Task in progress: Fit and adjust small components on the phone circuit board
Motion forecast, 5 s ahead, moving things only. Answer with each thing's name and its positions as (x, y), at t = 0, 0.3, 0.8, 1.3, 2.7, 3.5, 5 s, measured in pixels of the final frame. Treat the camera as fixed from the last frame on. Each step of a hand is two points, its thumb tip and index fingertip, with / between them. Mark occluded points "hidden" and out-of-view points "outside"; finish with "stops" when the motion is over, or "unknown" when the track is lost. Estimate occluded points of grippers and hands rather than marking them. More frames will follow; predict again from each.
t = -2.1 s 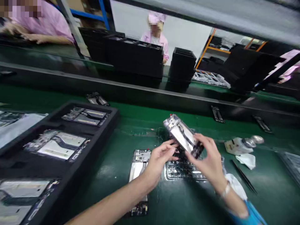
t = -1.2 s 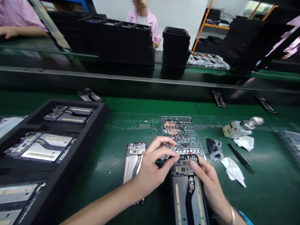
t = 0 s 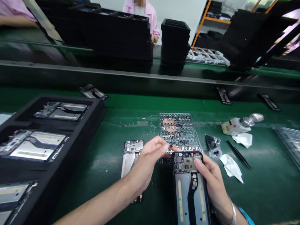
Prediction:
phone assembly with exposed circuit board: (191, 189) (192, 190) (194, 180) (193, 175) stops
black tweezers: (240, 154) (240, 154) (240, 154) (227, 141) (258, 135) hidden (207, 176)
white wiping cloth: (232, 167) (232, 167) (232, 167) (232, 167) (254, 129) hidden (193, 179)
small black component: (170, 147) (170, 146) hidden hidden hidden (171, 157) (171, 163)
left hand: (209, 139)/(208, 146) (208, 139)/(209, 146) (222, 158)/(217, 163) (229, 165)/(219, 168) (228, 167)/(217, 169) (225, 164)/(218, 167) (223, 168)/(220, 172)
right hand: (233, 157)/(226, 150) (234, 157)/(227, 149) (235, 153)/(228, 151) (281, 151)/(283, 153) outside unknown

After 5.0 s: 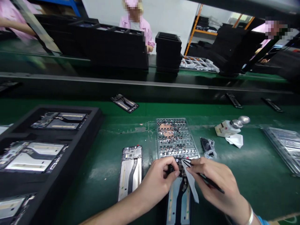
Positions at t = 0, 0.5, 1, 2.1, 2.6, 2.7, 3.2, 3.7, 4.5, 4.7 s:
phone assembly with exposed circuit board: (180, 197) (180, 197) (180, 197) (188, 197) (187, 201) (188, 200) (184, 200) (172, 220) (186, 168) (183, 175)
black tweezers: (204, 178) (235, 174) (254, 171) (203, 175) (202, 175) (202, 174) (199, 168) (210, 185) (216, 165) (219, 169)
white wiping cloth: (191, 181) (207, 178) (221, 175) stops
left hand: (220, 170)/(217, 175) (220, 169)/(216, 172) (221, 171)/(217, 174) (216, 180)/(218, 174) (218, 181)/(220, 172) (217, 177)/(221, 170) (223, 175)/(222, 168) (222, 172)/(223, 169) (225, 195)/(238, 161) (211, 172)/(222, 185)

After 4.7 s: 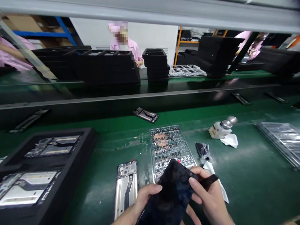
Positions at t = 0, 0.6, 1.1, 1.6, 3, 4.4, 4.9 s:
phone assembly with exposed circuit board: (170, 195) (169, 197) (160, 184) (173, 125) (185, 119) stops
black tweezers: (207, 182) (208, 183) (207, 185) (202, 193) (214, 157) (203, 161) (203, 161)
white wiping cloth: (217, 182) (217, 182) (217, 182) (217, 182) (223, 158) (209, 165) (209, 165)
left hand: (202, 186)/(214, 199) (201, 182)/(205, 190) (196, 158)/(189, 142) (193, 156)/(188, 139) (199, 163)/(200, 152) (203, 167)/(201, 179) (208, 173)/(207, 181)
right hand: (229, 174)/(225, 176) (227, 174)/(226, 178) (238, 191)/(235, 175) (227, 120)/(226, 120) (256, 150)/(257, 146) (225, 158)/(227, 162) (241, 156)/(243, 154)

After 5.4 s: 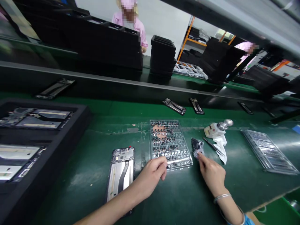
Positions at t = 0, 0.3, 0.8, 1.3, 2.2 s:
left hand: (205, 161)/(202, 173) (207, 163)/(204, 173) (209, 165)/(207, 173) (213, 166)/(211, 174) (213, 167)/(211, 174)
right hand: (240, 155)/(238, 152) (238, 151)/(238, 151) (240, 155)/(241, 154) (233, 167)/(232, 165) (214, 170)/(215, 172)

